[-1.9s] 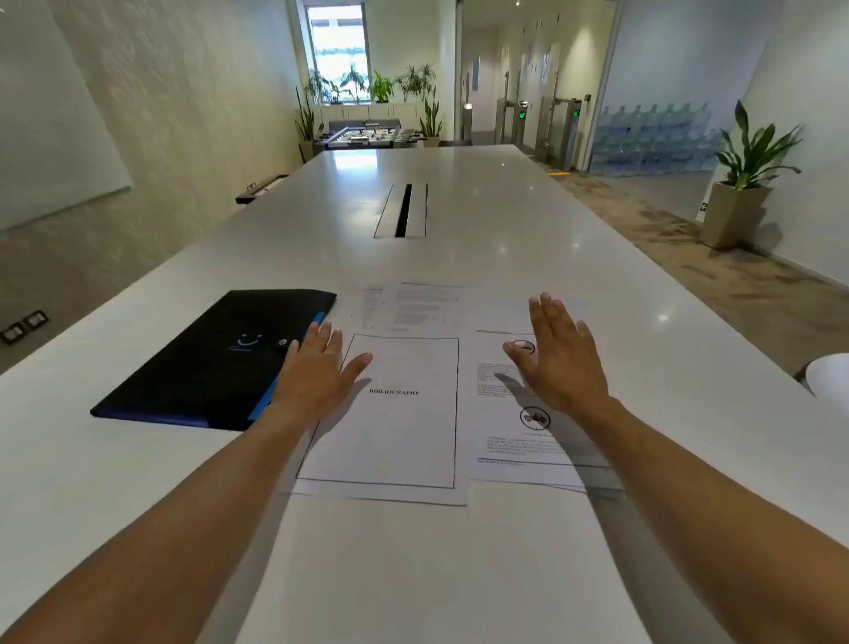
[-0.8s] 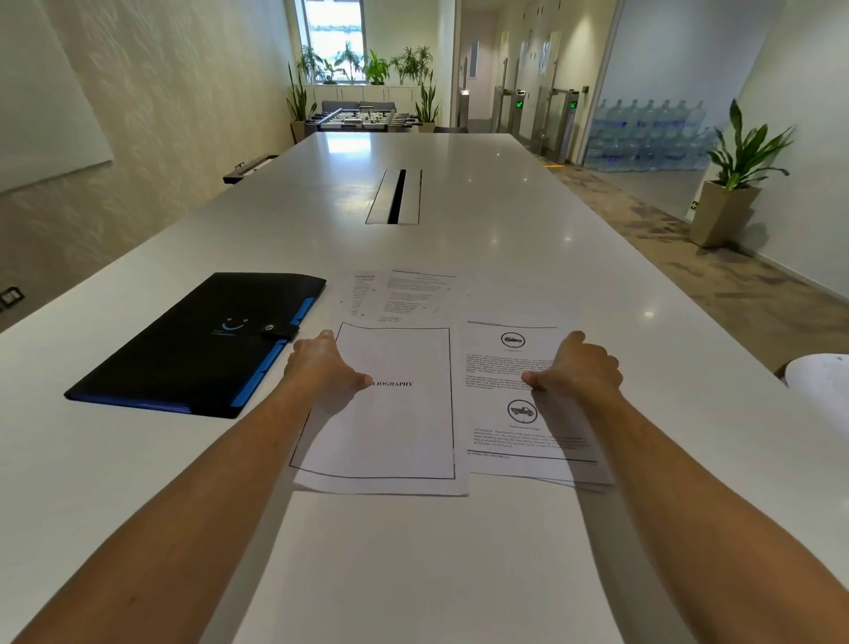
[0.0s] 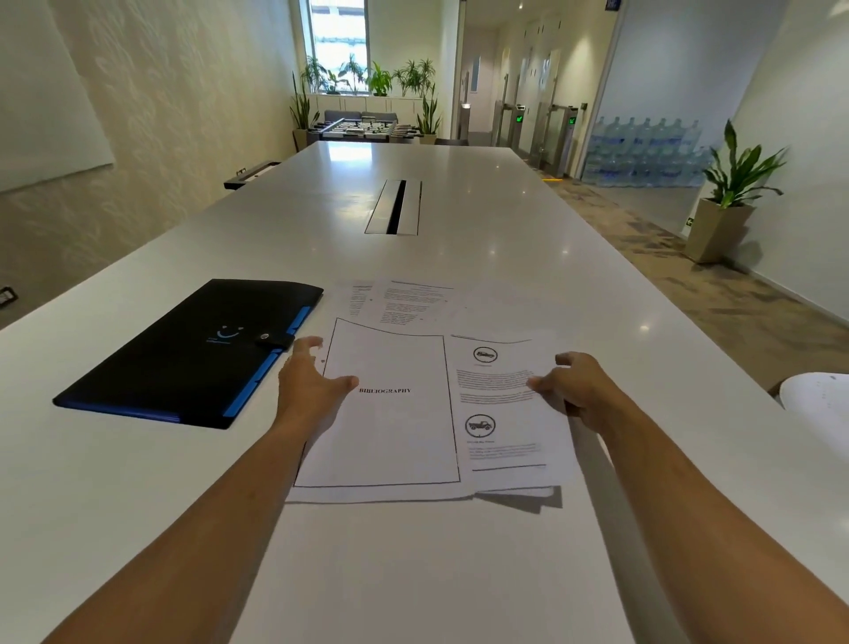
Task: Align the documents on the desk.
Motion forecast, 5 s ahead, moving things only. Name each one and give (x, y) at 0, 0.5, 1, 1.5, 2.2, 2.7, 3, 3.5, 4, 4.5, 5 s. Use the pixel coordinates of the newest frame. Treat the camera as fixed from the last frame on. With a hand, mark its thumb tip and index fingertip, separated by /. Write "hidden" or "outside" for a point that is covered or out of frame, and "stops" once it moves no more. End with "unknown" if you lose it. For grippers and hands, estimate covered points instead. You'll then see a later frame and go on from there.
paper stack with bibliography cover: (382, 402) (440, 423) (459, 375) (463, 296) (481, 299) (493, 349) (490, 355) (486, 359) (474, 318) (460, 291) (458, 324)
pages with car icons: (501, 405) (536, 462) hidden hidden hidden hidden hidden hidden hidden hidden hidden
printed text pages: (398, 304) (398, 304) (398, 304) hidden hidden (392, 316) (389, 318) (379, 317) (329, 261) (356, 231) (376, 272)
left hand: (359, 379)/(321, 337) (403, 374)/(384, 348) (410, 336)/(372, 319) (407, 269)/(390, 241) (376, 276)/(365, 280) (389, 344)/(334, 324) (381, 349)/(330, 320) (353, 336)/(335, 322) (309, 304)/(273, 278) (359, 314)/(334, 280) (367, 323)/(371, 314)
right hand: (527, 386)/(551, 366) (514, 358)/(517, 359) (504, 342)/(512, 312) (518, 261)/(541, 227) (521, 309)/(533, 290) (526, 361)/(538, 344) (522, 363)/(535, 343) (522, 366)/(532, 345) (515, 334)/(516, 315) (504, 299)/(508, 287) (504, 332)/(507, 312)

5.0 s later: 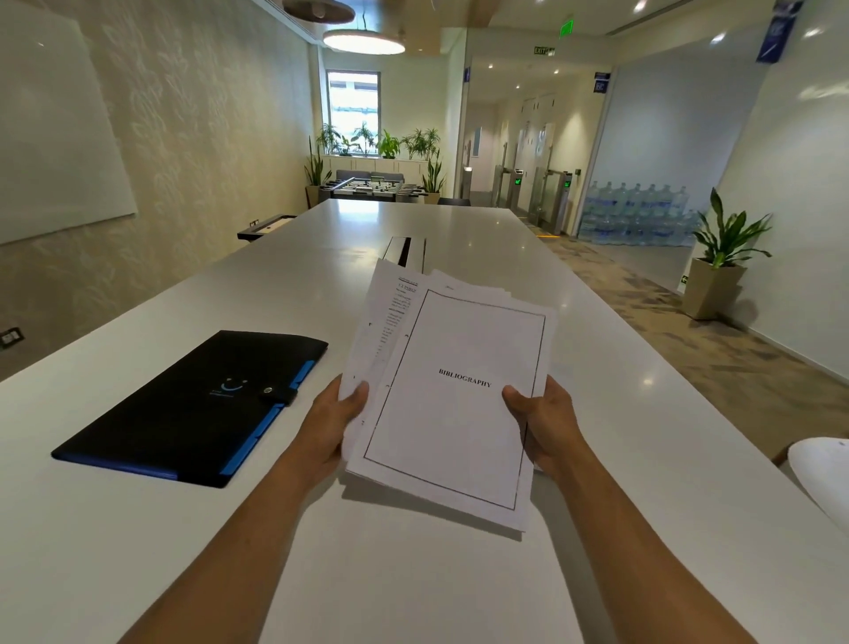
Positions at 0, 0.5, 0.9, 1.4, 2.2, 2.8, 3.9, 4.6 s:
paper stack with bibliography cover: (459, 385) (465, 334) (452, 360) (455, 361) (517, 414) (508, 413) (459, 400) (461, 322)
printed text pages: (381, 332) (358, 271) hidden hidden hidden hidden hidden hidden
left hand: (370, 383)/(374, 373) (380, 339)/(357, 309) (410, 355)/(387, 326) (406, 362)/(395, 340) (427, 394)/(384, 376) (437, 380)/(422, 394) (425, 395)/(413, 359) (415, 331)/(394, 295)
right hand: (505, 394)/(507, 373) (515, 340)/(534, 313) (500, 369)/(502, 353) (499, 377)/(511, 355) (562, 428)/(576, 416) (553, 426)/(569, 409) (503, 406)/(514, 395) (514, 312)/(523, 287)

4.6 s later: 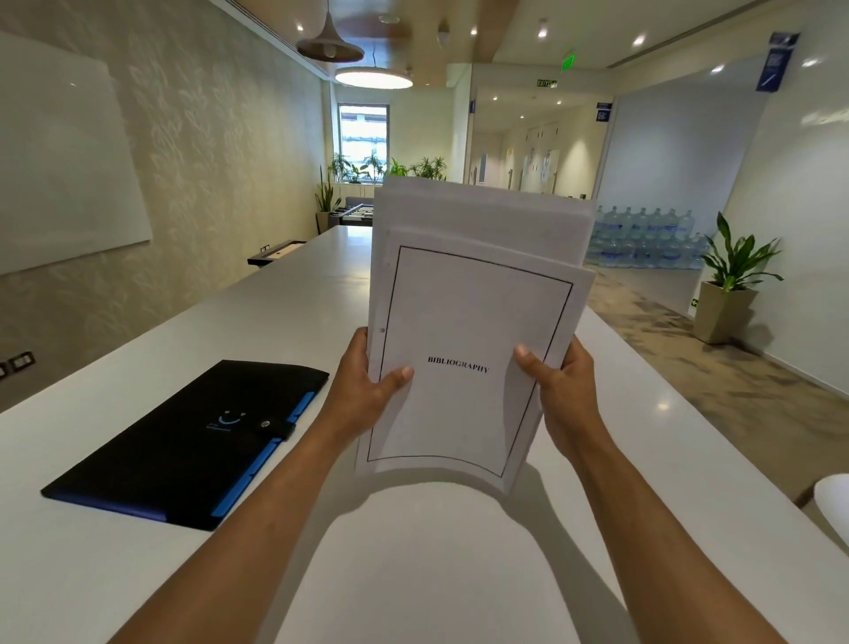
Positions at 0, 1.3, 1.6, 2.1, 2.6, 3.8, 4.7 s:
paper stack with bibliography cover: (462, 359) (453, 371) (435, 340) (457, 379) (448, 378) (462, 357) (457, 376)
left hand: (413, 368)/(392, 330) (413, 383)/(401, 371) (414, 371)/(399, 367) (389, 379)/(360, 369) (371, 363)/(366, 345) (413, 374)/(401, 360) (408, 365)/(398, 343)
right hand: (516, 349)/(524, 323) (495, 414)/(509, 387) (496, 415)/(501, 406) (528, 423)/(533, 405) (529, 392)/(532, 370) (514, 416)/(527, 396) (516, 383)/(519, 357)

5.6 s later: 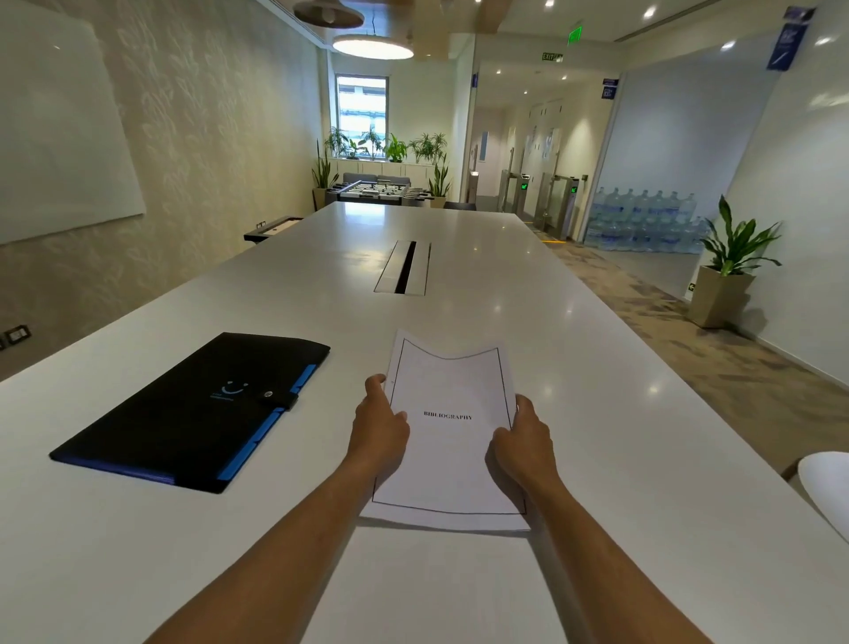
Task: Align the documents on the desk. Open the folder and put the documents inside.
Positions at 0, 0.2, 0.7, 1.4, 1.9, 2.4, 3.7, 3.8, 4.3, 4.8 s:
black and blue folder: (200, 408) (200, 408) (200, 408) (194, 405) (221, 413) (226, 412) (232, 407) (244, 403) (271, 406) (293, 418)
left hand: (399, 411)/(382, 375) (400, 427)/(392, 390) (396, 422)/(395, 406) (254, 405)/(253, 384) (300, 419)/(293, 406) (294, 420)/(296, 396) (300, 387)/(305, 356) (322, 389)/(298, 348) (279, 380)/(276, 336) (303, 373)/(328, 321)
right hand: (508, 438)/(505, 408) (505, 450)/(503, 432) (500, 442)/(504, 440) (308, 408)/(314, 396) (303, 406)/(313, 407) (305, 404)/(317, 407) (351, 396)/(346, 391) (352, 395)/(348, 387) (360, 399)/(355, 385) (385, 379)/(406, 366)

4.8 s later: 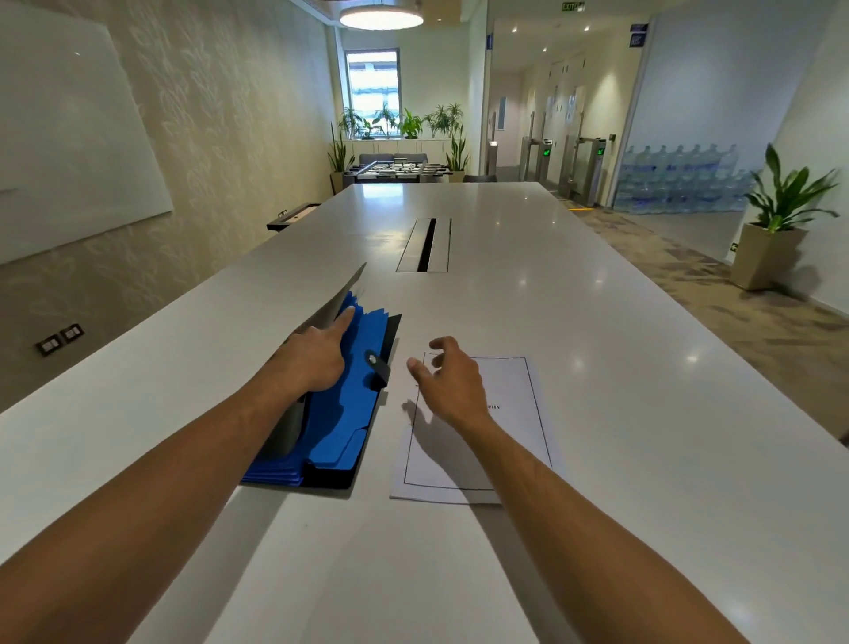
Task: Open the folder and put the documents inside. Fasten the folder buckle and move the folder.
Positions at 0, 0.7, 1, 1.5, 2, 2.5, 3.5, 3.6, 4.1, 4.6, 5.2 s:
black and blue folder: (322, 398) (313, 412) (310, 412) (309, 412) (310, 413) (311, 411) (332, 414) (336, 413) (382, 421) (401, 428) (400, 429)
paper stack with bibliography cover: (478, 418) (480, 418) (477, 417) (476, 415) (477, 415) (481, 413) (469, 353) (454, 371) (442, 407) (458, 472) hidden
left hand: (330, 355)/(351, 303) (406, 427)/(380, 398) (406, 427)/(382, 396) (406, 427)/(381, 396) (405, 426)/(383, 395) (405, 426)/(381, 398) (375, 378)/(374, 367) (379, 373)/(380, 364) (430, 375)/(426, 362) (459, 376)/(460, 352) (468, 417)/(461, 395)
right hand: (411, 358)/(431, 344) (511, 403)/(544, 395) (520, 394)/(532, 403) (523, 394)/(539, 387) (515, 394)/(542, 379) (519, 388)/(525, 401) (523, 343)/(538, 309) (507, 357)/(515, 321) (440, 381)/(449, 357) (447, 404)/(452, 384) (465, 404)/(471, 382)

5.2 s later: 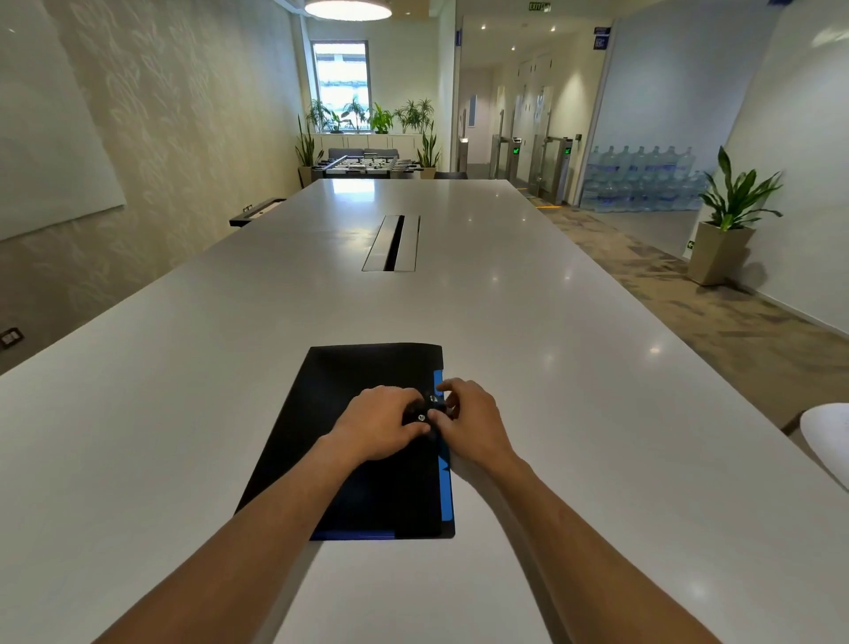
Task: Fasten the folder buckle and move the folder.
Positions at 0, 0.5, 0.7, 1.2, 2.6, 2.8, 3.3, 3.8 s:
black and blue folder: (361, 438) (355, 438) (356, 438) (356, 438) (362, 359) (357, 326) (343, 308) (335, 301)
left hand: (431, 424)/(425, 401) (415, 421)/(422, 407) (418, 422)/(424, 412) (419, 424)/(421, 414) (309, 354)/(303, 343) (311, 335)/(303, 323) (306, 319)/(298, 315) (291, 310)/(286, 311)
right hand: (428, 410)/(435, 386) (424, 415)/(421, 409) (421, 417)/(421, 413) (418, 421)/(420, 413) (405, 374)/(428, 343) (395, 342)/(419, 317) (365, 316)/(385, 304) (359, 311)/(371, 313)

